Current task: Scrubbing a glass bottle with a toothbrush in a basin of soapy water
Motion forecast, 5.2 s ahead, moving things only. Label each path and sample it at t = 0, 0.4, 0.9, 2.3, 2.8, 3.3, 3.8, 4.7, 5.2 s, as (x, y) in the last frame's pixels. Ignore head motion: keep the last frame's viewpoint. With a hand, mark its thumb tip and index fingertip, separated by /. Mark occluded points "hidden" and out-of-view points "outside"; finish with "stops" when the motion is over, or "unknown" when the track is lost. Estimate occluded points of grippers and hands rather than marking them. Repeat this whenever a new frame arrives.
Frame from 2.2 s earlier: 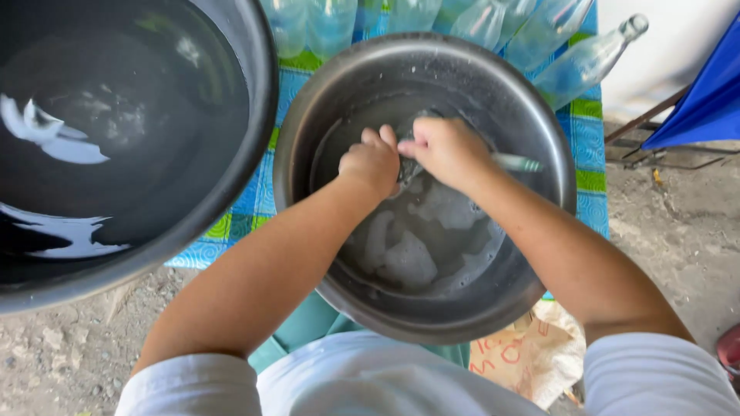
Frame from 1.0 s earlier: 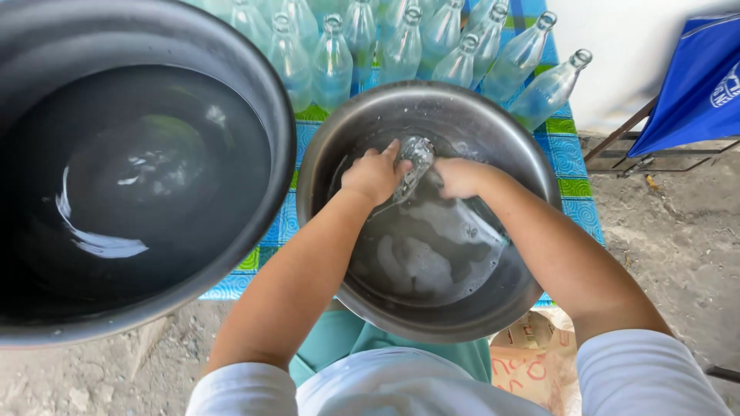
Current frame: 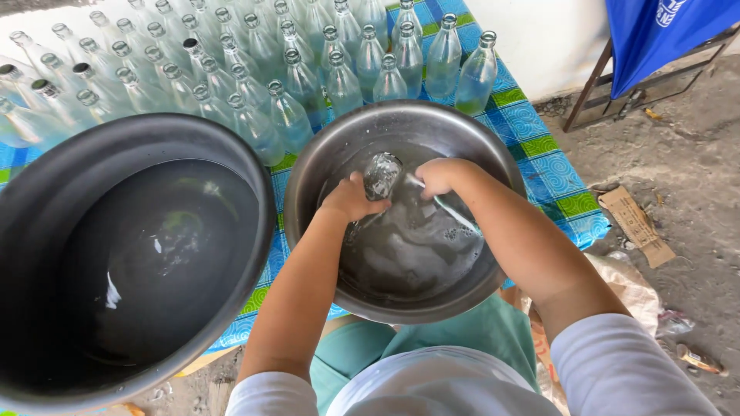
clear glass bottle: (376, 187) (372, 191) (375, 191) (376, 199) stops
white and green toothbrush: (445, 207) (413, 155) (433, 186) (421, 168) (431, 175) (426, 179) stops
left hand: (387, 203)/(356, 179) (387, 196)/(355, 165) (384, 214)/(360, 168) stops
right hand: (423, 198)/(428, 190) (392, 152)/(405, 145) (407, 155)/(406, 143) (394, 167)/(399, 165) (391, 173)/(401, 172) stops

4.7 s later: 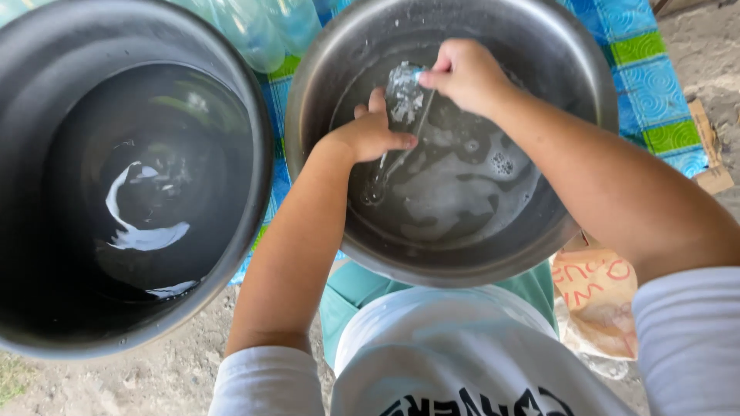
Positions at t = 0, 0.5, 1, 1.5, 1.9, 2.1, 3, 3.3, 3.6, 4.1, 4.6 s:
white and green toothbrush: (472, 83) (469, 86) (469, 89) (469, 95) (468, 102) (466, 101) (474, 90) (466, 110) (465, 100) stops
right hand: (424, 80)/(440, 81) (421, 83)/(439, 85) (416, 87)/(436, 88) (411, 95)/(436, 95) (408, 99)/(431, 98) (401, 109)/(426, 108) (408, 95)/(437, 94) (396, 115)/(425, 112) (395, 122)/(430, 115) (397, 113)/(428, 108) (398, 103)/(429, 102)

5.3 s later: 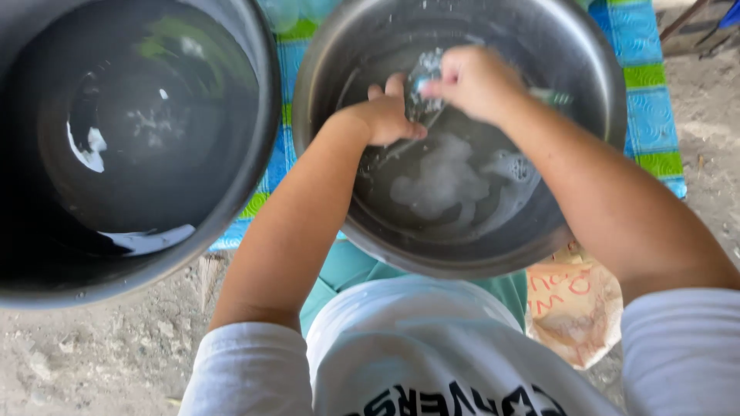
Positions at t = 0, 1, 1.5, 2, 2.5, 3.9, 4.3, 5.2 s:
right hand: (423, 86)/(453, 92) (426, 93)/(464, 95) (420, 97)/(452, 102) (420, 99)/(450, 102) (434, 69)/(462, 80) (434, 78)/(463, 88) (436, 76)/(460, 90) (441, 72)/(466, 86)

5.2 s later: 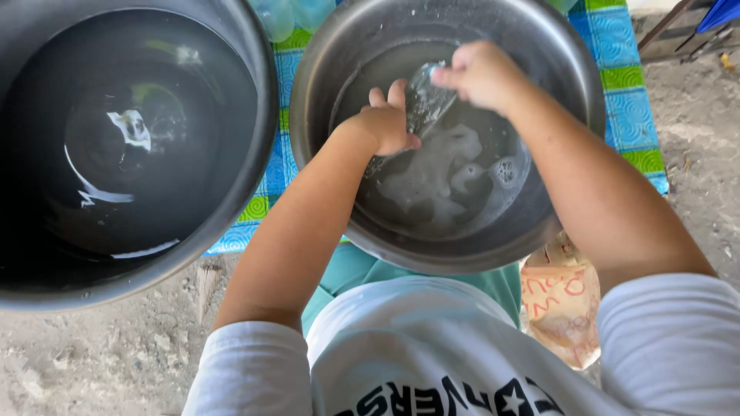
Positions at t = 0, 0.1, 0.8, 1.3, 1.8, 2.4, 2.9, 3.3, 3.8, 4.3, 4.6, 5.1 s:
clear glass bottle: (417, 116) (415, 112) (423, 110) (431, 116) (425, 108) (408, 102) (403, 101) (403, 105) (406, 107) (405, 102) (407, 105) (410, 107)
white and green toothbrush: (488, 90) (476, 97) (489, 85) (499, 83) (494, 136) (480, 94) (465, 110) (456, 113) (464, 106) (457, 115) (462, 105) (466, 101)
left hand: (414, 145)/(399, 81) (414, 141)/(398, 77) (424, 139)/(399, 81) (425, 151)/(407, 87) (423, 148)/(413, 70) (416, 133)/(388, 72) (419, 123)/(379, 87) (415, 132)/(380, 81) (418, 141)/(376, 102) stops
right hand: (435, 76)/(458, 88) (425, 91)/(454, 101) (435, 73)/(459, 84) (449, 67)/(465, 76) (474, 145)/(473, 139) (462, 85)/(459, 90) (440, 105)/(441, 108) (430, 113)/(426, 113) (435, 105)/(436, 107) (428, 118)/(435, 118) (435, 104)/(437, 107) (439, 101)/(447, 105)

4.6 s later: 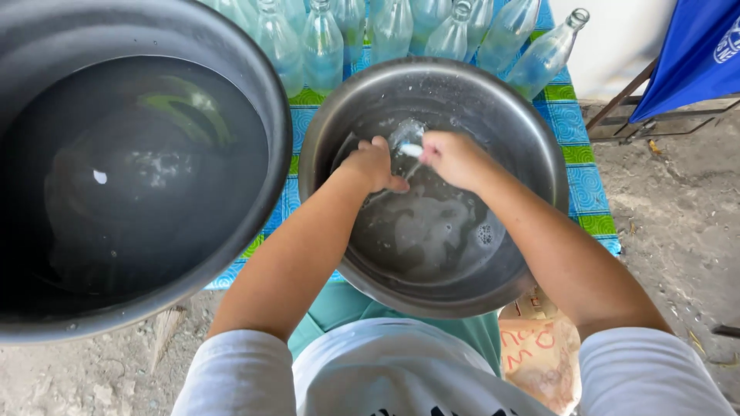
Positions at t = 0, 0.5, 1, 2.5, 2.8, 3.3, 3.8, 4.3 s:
clear glass bottle: (398, 159) (400, 161) (401, 163) (396, 165) (397, 167) (400, 165) (406, 163) (416, 175)
white and green toothbrush: (447, 162) (451, 159) (448, 159) (445, 166) (446, 169) (457, 154) (474, 152) (475, 157)
left hand: (410, 187)/(373, 155) (410, 190)/(374, 156) (411, 190)/(374, 157) (409, 191)/(372, 156) (410, 187)/(374, 157) (411, 189)/(374, 158) (411, 193)/(375, 153) (424, 197)/(398, 150)
right hand: (424, 159)/(426, 162) (427, 157)/(434, 161) (425, 157)/(430, 161) (417, 166)/(426, 168) (420, 168)/(425, 172) (431, 146)/(437, 153) (449, 141)/(460, 144) (457, 141)/(465, 156)

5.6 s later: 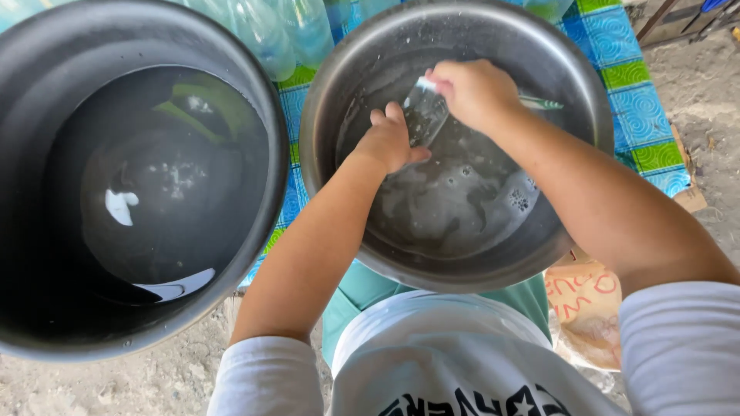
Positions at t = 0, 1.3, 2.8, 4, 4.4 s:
clear glass bottle: (417, 125) (406, 125) (403, 137) (403, 142) (401, 133)
white and green toothbrush: (490, 95) (493, 107) (455, 124) (454, 123) (455, 130)
left hand: (424, 158)/(387, 119) (367, 110)/(374, 108) (431, 153)/(383, 100) (427, 163)/(381, 108) (418, 158)/(379, 100)
right hand: (441, 84)/(432, 79) (466, 111)/(468, 105) (413, 125)/(416, 123) (418, 128)/(415, 125) (421, 139)/(423, 136)

